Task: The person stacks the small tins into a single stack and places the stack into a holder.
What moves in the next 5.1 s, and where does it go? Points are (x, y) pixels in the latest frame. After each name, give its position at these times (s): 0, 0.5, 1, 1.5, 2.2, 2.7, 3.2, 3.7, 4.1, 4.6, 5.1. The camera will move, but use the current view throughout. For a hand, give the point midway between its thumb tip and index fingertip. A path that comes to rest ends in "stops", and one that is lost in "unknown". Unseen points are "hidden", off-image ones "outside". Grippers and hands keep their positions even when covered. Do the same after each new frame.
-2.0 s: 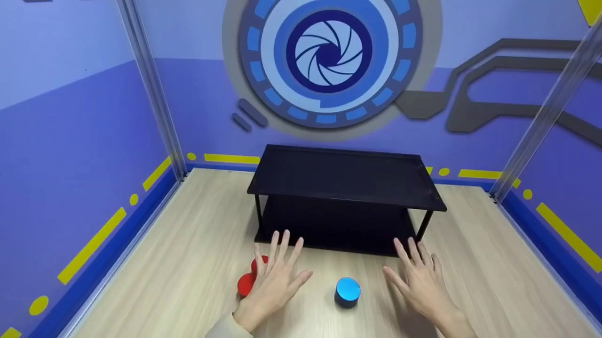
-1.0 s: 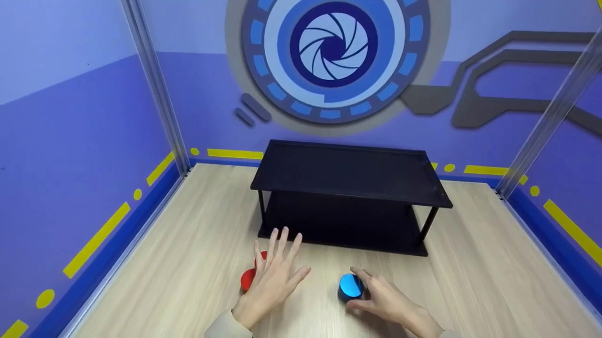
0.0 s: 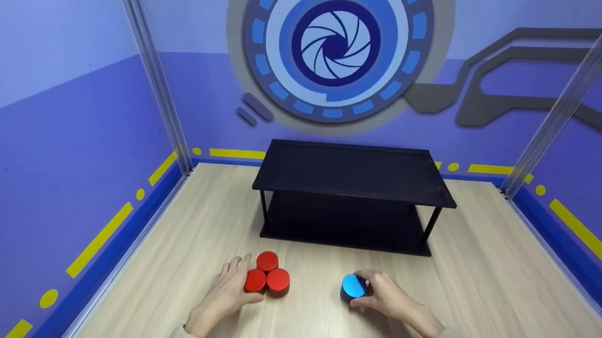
small round red tin: (255, 282) (256, 281) (256, 279) (257, 276) (271, 265) (282, 265) (294, 263) (308, 264) (314, 264) (320, 266) (324, 266)
left hand: (261, 277) (263, 284) (263, 283) (264, 281) (277, 271) (288, 267) (300, 266) (316, 266) (321, 266) (327, 269) (331, 269)

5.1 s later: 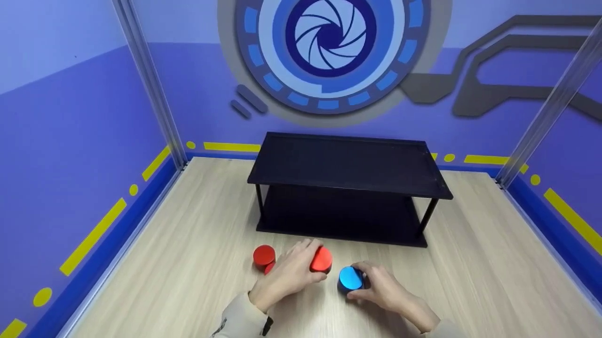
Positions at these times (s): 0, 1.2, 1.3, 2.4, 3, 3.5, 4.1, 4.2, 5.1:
small round red tin: (321, 260) (323, 261) (323, 261) (332, 259) (346, 263) (355, 267) (355, 272) stops
left hand: (328, 262) (330, 263) (330, 262) (340, 262) (354, 267) (361, 270) (361, 276) stops

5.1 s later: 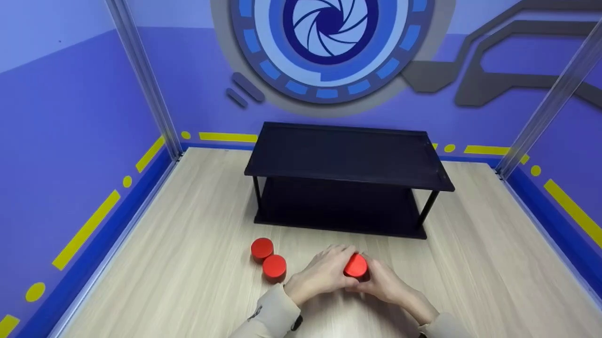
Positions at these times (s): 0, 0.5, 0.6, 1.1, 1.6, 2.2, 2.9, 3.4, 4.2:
left hand: (362, 271) (362, 271) (362, 271) (361, 272) (362, 271) (365, 270) (358, 273) (361, 269) (297, 255)

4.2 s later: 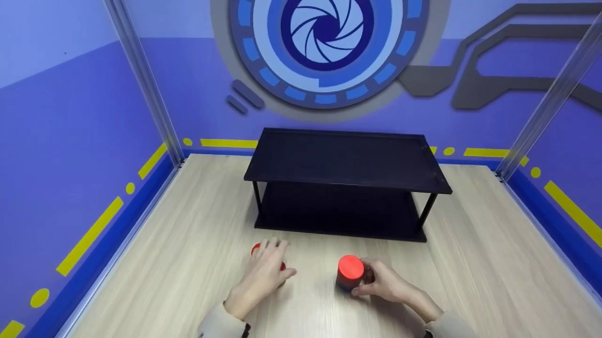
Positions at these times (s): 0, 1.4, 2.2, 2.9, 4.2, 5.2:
small round red tin: (258, 251) (264, 253) (263, 249) (263, 247) (275, 244) (274, 247)
left hand: (297, 259) (267, 255) (268, 251) (270, 248) (281, 246) (285, 250)

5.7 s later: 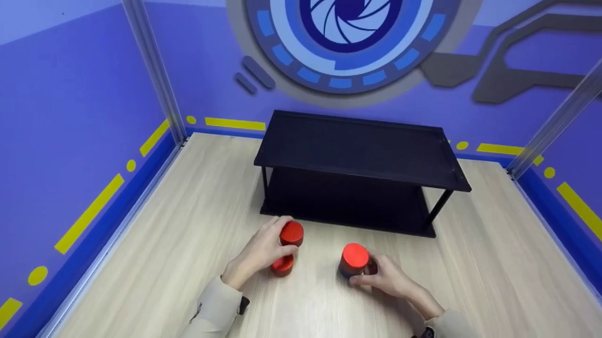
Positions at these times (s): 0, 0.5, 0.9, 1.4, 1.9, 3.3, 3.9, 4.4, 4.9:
small round red tin: (292, 234) (327, 230) (340, 232) (351, 239) (356, 243) stops
left hand: (300, 236) (335, 232) (349, 235) (360, 241) (365, 246) (357, 244) (307, 250) (298, 261) (293, 266)

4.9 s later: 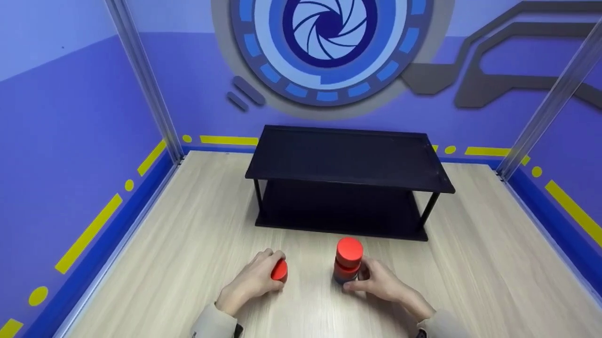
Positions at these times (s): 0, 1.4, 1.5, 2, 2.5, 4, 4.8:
small round red tin: (277, 270) (277, 269) (278, 268) (290, 259) (302, 252) (316, 245) (334, 228)
left hand: (287, 275) (287, 271) (289, 269) (299, 260) (313, 255) (328, 246) (345, 228)

